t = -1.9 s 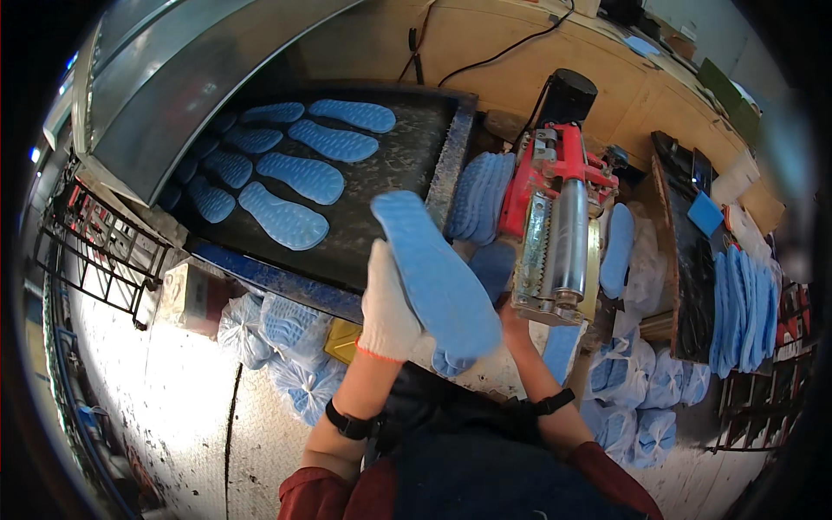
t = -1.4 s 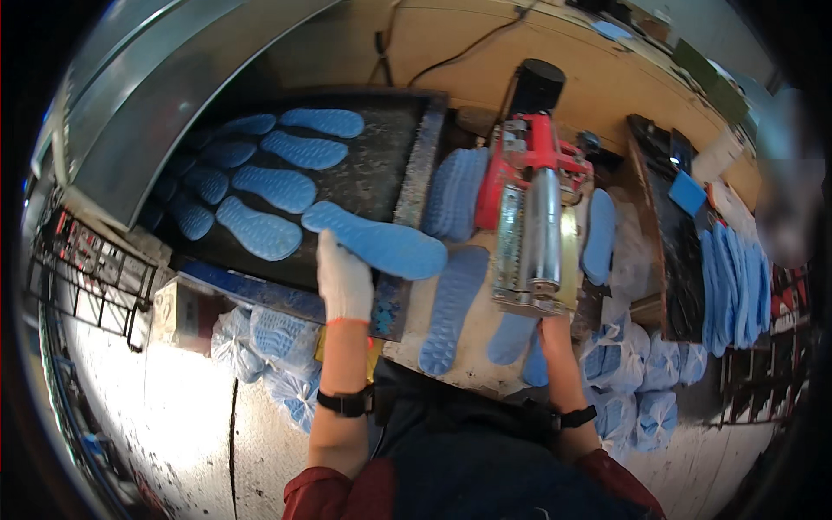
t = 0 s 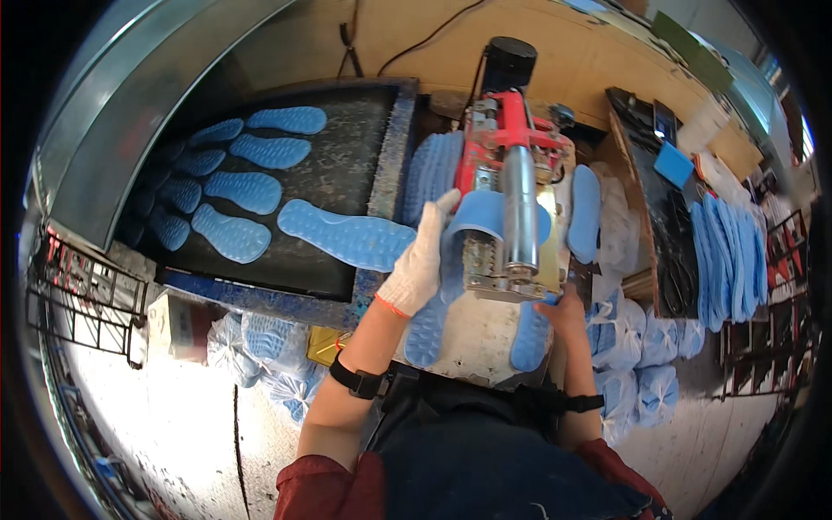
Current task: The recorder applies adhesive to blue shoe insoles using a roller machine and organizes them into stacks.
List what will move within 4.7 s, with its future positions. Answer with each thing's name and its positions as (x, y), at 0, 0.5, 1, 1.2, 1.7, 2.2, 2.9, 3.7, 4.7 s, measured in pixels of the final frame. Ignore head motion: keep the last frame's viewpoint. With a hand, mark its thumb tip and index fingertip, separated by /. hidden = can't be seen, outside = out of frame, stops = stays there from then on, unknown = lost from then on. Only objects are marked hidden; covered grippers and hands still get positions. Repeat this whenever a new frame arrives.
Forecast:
blue insole: (474, 218) (429, 310) (356, 179) (354, 184) (350, 184) (311, 176) stops
blue insole: (530, 333) (531, 332) (532, 332) (531, 333) (550, 304) (550, 210) (491, 209) (390, 214) (346, 142)
blue insole: (426, 325) (426, 325) (426, 325) (426, 325) (426, 325) (426, 325) (426, 325) (486, 332) (576, 266)
left hand: (427, 202)/(455, 197) (374, 250)/(433, 254) (333, 158)/(338, 166) (340, 159)/(313, 169) (398, 258)/(390, 190) (481, 209)/(473, 147) (446, 202)/(456, 176) (339, 181)/(381, 169) (364, 182)/(353, 157)
right hand: (537, 305)/(558, 287) (540, 303)/(547, 290) (540, 303)/(547, 289) (538, 303)/(544, 291) (558, 288)/(562, 275) (585, 243)/(579, 216) (487, 286)/(485, 269) (518, 296)/(517, 281) (575, 272)/(582, 250)

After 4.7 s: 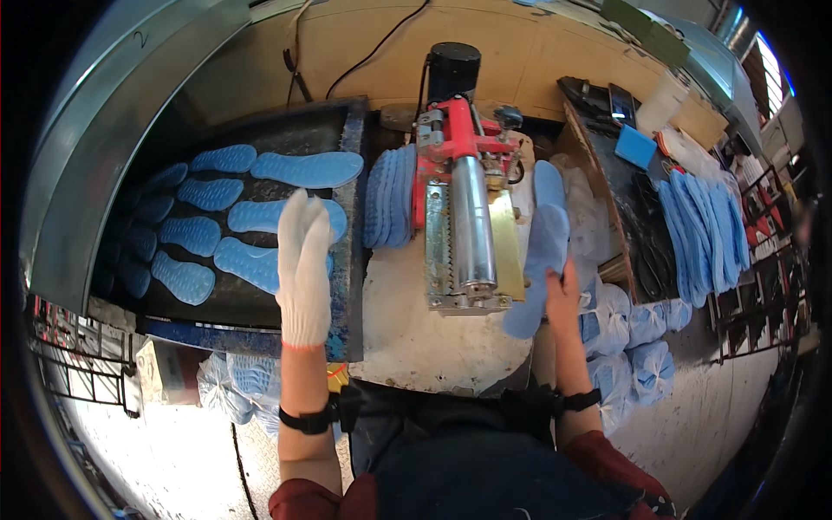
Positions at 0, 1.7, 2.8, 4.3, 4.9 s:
blue insole: (542, 269) (404, 330) (291, 130) stops
left hand: (313, 217)/(301, 191) (362, 284)/(405, 277) (266, 202)/(279, 204) (269, 398)/(266, 391) (270, 361)/(261, 381)
right hand: (546, 271)/(550, 248) (490, 302)/(494, 281) (495, 309)/(501, 287) (434, 313)/(420, 296) (342, 315)/(326, 294)

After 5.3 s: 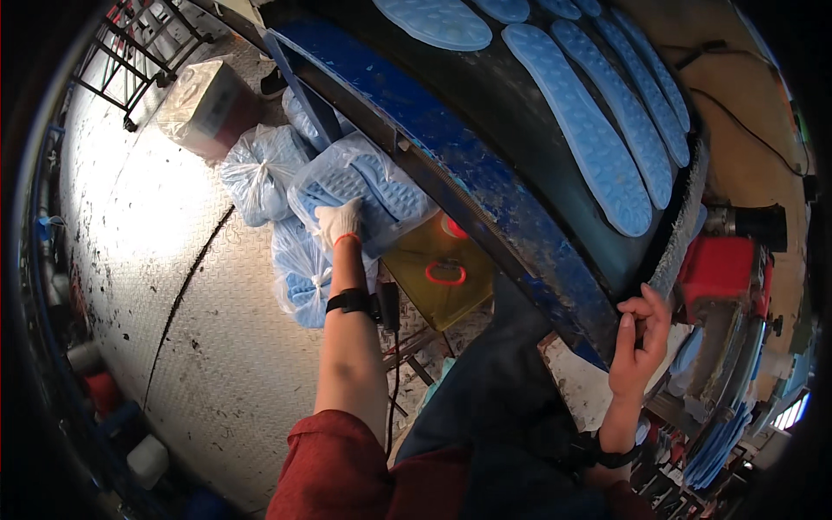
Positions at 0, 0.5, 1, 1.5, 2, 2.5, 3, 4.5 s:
thick stack of blue insoles: (335, 192) (336, 199) (342, 189) (353, 176) (332, 207) (340, 203) (345, 195) (294, 259)
left hand: (359, 200)/(324, 212) (352, 203)/(309, 215) (362, 201)/(312, 210) (383, 192)/(328, 194) (341, 209)/(321, 208) (352, 207)/(318, 211) (355, 199)/(319, 205) (256, 283)/(264, 259)

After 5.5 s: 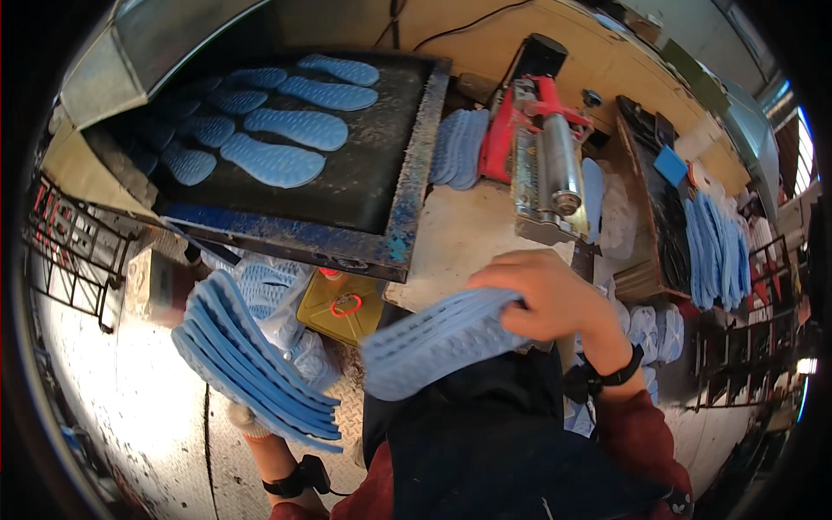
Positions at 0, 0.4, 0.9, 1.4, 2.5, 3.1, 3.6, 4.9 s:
thick stack of blue insoles: (254, 364) (295, 349) (364, 284) (415, 275) (419, 294) (440, 375) (460, 262) (475, 259)
small stack of blue insoles: (442, 341) (429, 287) (460, 231) (460, 231) (460, 231) (460, 231) (460, 231) hidden
left hand: (245, 407)/(253, 351) (280, 409)/(288, 340) (364, 333)/(365, 265) (457, 328)/(383, 245) (428, 328)/(393, 258) (377, 310)/(429, 319) (433, 292)/(423, 269) (490, 258)/(444, 220)
right hand: (504, 314)/(476, 288) (446, 245)/(441, 230) (428, 353)/(413, 274) (445, 325)/(462, 248) (549, 292)/(559, 273) (485, 393)/(458, 340) (478, 262)/(457, 264) (487, 265)/(483, 253)

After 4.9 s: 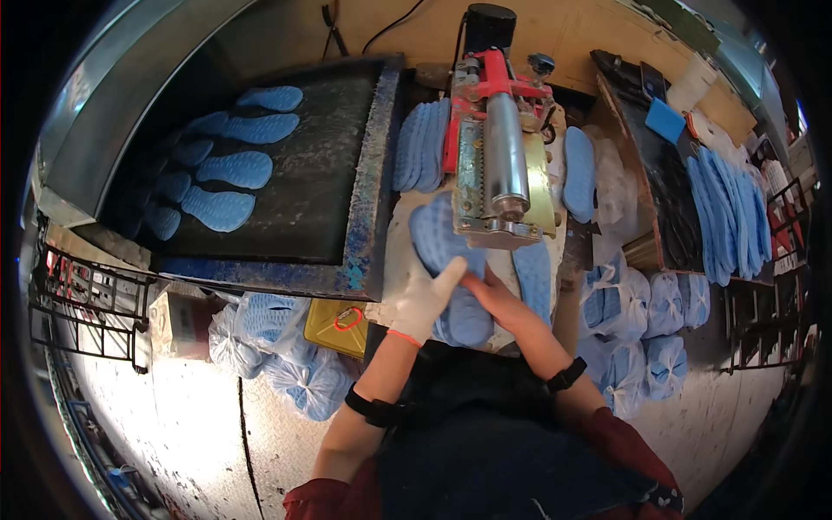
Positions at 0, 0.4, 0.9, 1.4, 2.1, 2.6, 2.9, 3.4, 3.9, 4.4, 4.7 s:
thick stack of blue insoles: (449, 266) (401, 300) (326, 315) (341, 310) (356, 299) (338, 281) (320, 327) (281, 335) (290, 325) (382, 303) (431, 287)
blue insole: hidden hidden hidden hidden hidden hidden (341, 258) (401, 153) (409, 140) (414, 147) (414, 147)
left hand: (460, 265)/(408, 232) (389, 324)/(390, 279) (314, 363)/(340, 309) (320, 346)/(342, 302) (314, 317)/(340, 280) (334, 336)/(344, 283) (268, 331)/(291, 292) (228, 366)/(243, 325) (235, 358)/(254, 315) (364, 311)/(358, 282) (443, 251)/(407, 211)
right hand: (460, 272)/(462, 255) (451, 327)/(437, 285) (384, 345)/(372, 274) (398, 348)/(378, 341) (397, 355)/(351, 358) (371, 368)/(391, 349) (393, 317)/(403, 300) (409, 179)/(420, 160) (412, 174)/(422, 151) (477, 299)/(471, 277) (521, 296)/(544, 262)

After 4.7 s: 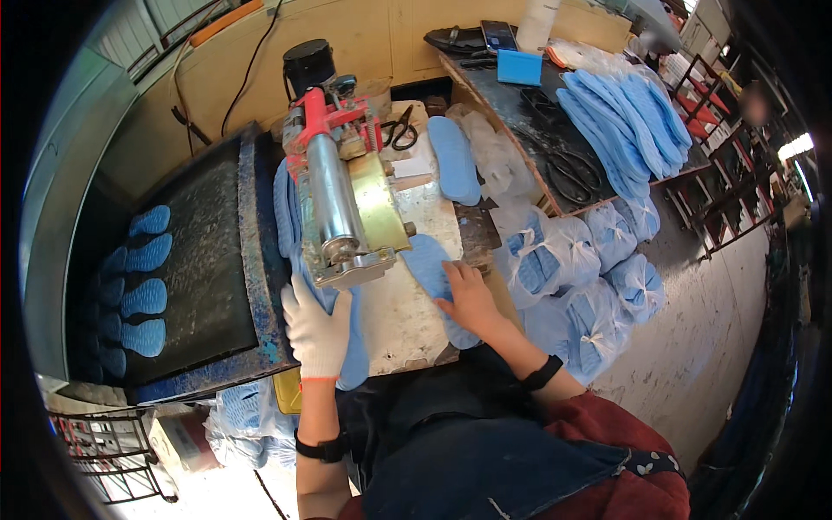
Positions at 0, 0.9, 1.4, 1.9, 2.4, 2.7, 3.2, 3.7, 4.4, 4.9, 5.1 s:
blue insole: (439, 286) (455, 228) (450, 159) (448, 160) (447, 177) (434, 304) (299, 286) stops
left hand: (340, 297)/(294, 274) (304, 414)/(303, 400) (310, 402)/(308, 386) (316, 400)/(315, 385) (314, 406)/(313, 391) (326, 423)/(325, 415) (263, 421)/(258, 416) (265, 391)/(266, 409) (244, 376)/(246, 387) (236, 384)/(245, 397) (243, 383)/(240, 401)
right hand: (441, 300)/(448, 261) (469, 216)/(466, 215) (454, 146)/(463, 147) (452, 148)/(462, 146) (456, 170)/(459, 174) (450, 269)/(459, 270) (404, 325)/(410, 325) (303, 345)/(303, 343) stops

